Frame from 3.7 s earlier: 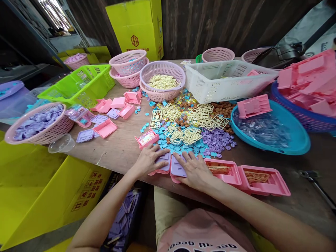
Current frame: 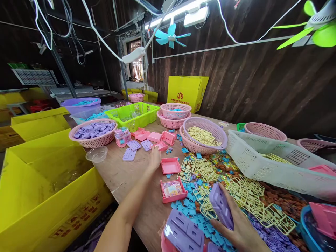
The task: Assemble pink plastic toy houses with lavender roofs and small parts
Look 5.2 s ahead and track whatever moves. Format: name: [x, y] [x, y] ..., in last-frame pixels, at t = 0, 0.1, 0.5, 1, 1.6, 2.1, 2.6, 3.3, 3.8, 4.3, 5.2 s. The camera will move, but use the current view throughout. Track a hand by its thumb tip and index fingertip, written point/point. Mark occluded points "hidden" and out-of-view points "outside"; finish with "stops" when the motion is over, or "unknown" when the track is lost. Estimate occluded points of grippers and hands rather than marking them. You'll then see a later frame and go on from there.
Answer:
lavender roof panel: [221, 206] [221, 206] [224, 212] outside outside outside outside outside outside outside outside
lavender roof panel: [147, 145] [147, 145] [148, 144] [140, 162] outside outside outside outside outside stops
pink plastic wall piece: [161, 146] [162, 146] [167, 160] stops
left hand: [161, 152]/[160, 148] [162, 150]/[160, 147] [153, 151]/[151, 149] [144, 170]/[136, 161] outside outside outside outside outside outside outside
right hand: [211, 214]/[220, 184] [212, 215]/[220, 185] [215, 222]/[222, 190] outside/[311, 240] outside outside outside outside outside outside outside

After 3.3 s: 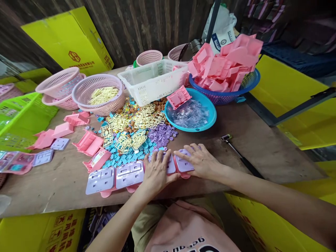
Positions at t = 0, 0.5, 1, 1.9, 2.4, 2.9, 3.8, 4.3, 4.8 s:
lavender roof panel: [163, 163] [156, 166] stops
clear plastic window piece: hidden hidden hidden hidden hidden [215, 114] [217, 155] stops
left hand: [178, 171]/[170, 151] [187, 165]/[181, 149] [182, 162]/[181, 149] [175, 127]/[176, 118] [188, 121]/[185, 119] [191, 114]/[188, 109] [209, 114]/[207, 110] [218, 108]/[215, 104] [214, 135]/[212, 136]
right hand: [183, 172]/[174, 152] [187, 169]/[181, 151] [188, 164]/[181, 151] [194, 111]/[192, 106] [193, 108]/[194, 110] [211, 110]/[210, 115] [216, 148]/[217, 153] [218, 144]/[216, 148] [219, 140]/[217, 145]

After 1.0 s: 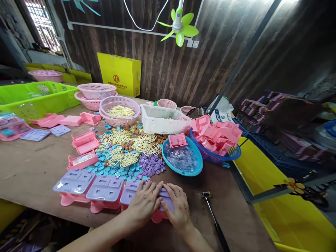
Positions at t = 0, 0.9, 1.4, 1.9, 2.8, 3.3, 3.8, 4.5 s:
clear plastic window piece: hidden hidden hidden [200, 164] [191, 205] [190, 204] [191, 201] hidden
left hand: [158, 197]/[163, 183] [166, 160]/[169, 153] [177, 161]/[175, 158] [182, 156]/[181, 151] [196, 164]/[195, 159] [203, 161]/[203, 157] [194, 183]/[193, 183] [201, 228]/[211, 201]
right hand: [163, 201]/[162, 185] [185, 155]/[185, 150] [184, 152]/[185, 154] [198, 160]/[196, 164] [193, 198]/[193, 203] [196, 194]/[194, 197] [197, 189]/[194, 194] [213, 199]/[203, 189]

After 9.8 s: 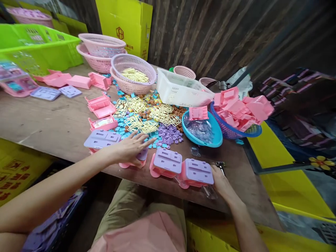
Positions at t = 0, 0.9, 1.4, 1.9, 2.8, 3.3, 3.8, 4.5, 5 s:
pink toy house with lavender roof: [102, 141] [102, 141] [102, 141] [102, 141] [93, 150] [92, 149] [85, 147] [93, 146] [101, 140]
clear plastic window piece: [195, 151] [195, 151] [195, 151] [196, 152] [200, 147] [119, 138] [119, 139] [106, 157] [106, 157]
left hand: [145, 166]/[156, 141] [148, 151]/[151, 144] [148, 152]/[152, 147] [145, 165]/[153, 145] [103, 142]/[108, 133] [106, 138]/[112, 130] [105, 138]/[112, 132] [100, 151]/[108, 133] [156, 177]/[165, 151]
right hand: [208, 174]/[202, 167] [155, 151]/[155, 148] [153, 155]/[153, 153] [197, 150]/[190, 148] [195, 144]/[204, 151] [117, 137]/[115, 134] [119, 142]/[116, 140] [148, 150]/[146, 138] [190, 161]/[189, 154]

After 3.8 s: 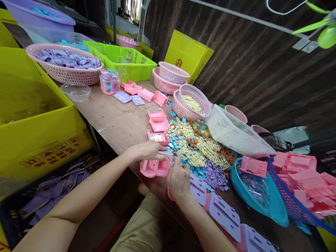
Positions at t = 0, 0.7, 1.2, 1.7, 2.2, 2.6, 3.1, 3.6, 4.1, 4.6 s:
pink toy house with lavender roof: [156, 165] [159, 165] [171, 167] stops
clear plastic window piece: [172, 162] [158, 177] [158, 177] [158, 177] [158, 177] [158, 177] [158, 177] [158, 177] hidden hidden
handful of small brown parts: hidden hidden hidden hidden hidden [202, 135] [196, 142] [201, 141] [295, 213] outside
handful of small brown parts: hidden hidden hidden hidden hidden [192, 142] [187, 133] [189, 140] [231, 168] [250, 224]
left hand: [168, 160]/[170, 153] [154, 167]/[164, 152] [209, 232]/[222, 201] [208, 182]/[217, 168] [192, 146]/[192, 143] [194, 145]/[191, 144] [192, 136]/[188, 135] [192, 143]/[188, 141] [238, 169]/[235, 169] [251, 239]/[253, 233]
right hand: [175, 167]/[171, 163] [212, 196]/[211, 180] [248, 229]/[242, 216] [239, 187]/[234, 179] [192, 141]/[192, 137] [197, 137]/[198, 134] [193, 144]/[194, 141] [198, 142]/[196, 141] [299, 220]/[287, 209] outside

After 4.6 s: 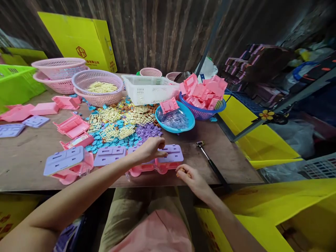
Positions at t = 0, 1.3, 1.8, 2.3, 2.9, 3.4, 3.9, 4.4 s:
pink toy house body: [141, 163] [141, 163] [141, 163] [141, 163] [141, 163] [140, 158] [137, 152] [136, 150]
pink toy house body: [169, 160] [168, 149] [166, 148] [167, 149] [168, 156] stops
lavender roof panel: [170, 153] [171, 138] [169, 136] [172, 138] [171, 151] stops
lavender roof panel: [138, 152] [138, 152] [138, 152] [138, 152] [138, 152] [144, 146] [142, 139] [142, 138]
handful of small brown parts: [181, 170] [185, 157] [180, 154] [180, 155] [169, 163] [157, 171] [145, 152] [148, 146]
left hand: [165, 154]/[161, 150] [161, 145]/[162, 142] [168, 146]/[160, 139] [171, 148]/[165, 141] [155, 146]/[152, 146] [139, 156]/[140, 147] [138, 150]/[137, 143] [138, 147]/[137, 142]
right hand: [177, 170]/[176, 173] [183, 150]/[181, 145] [171, 151]/[177, 148] [170, 152]/[175, 151] unknown

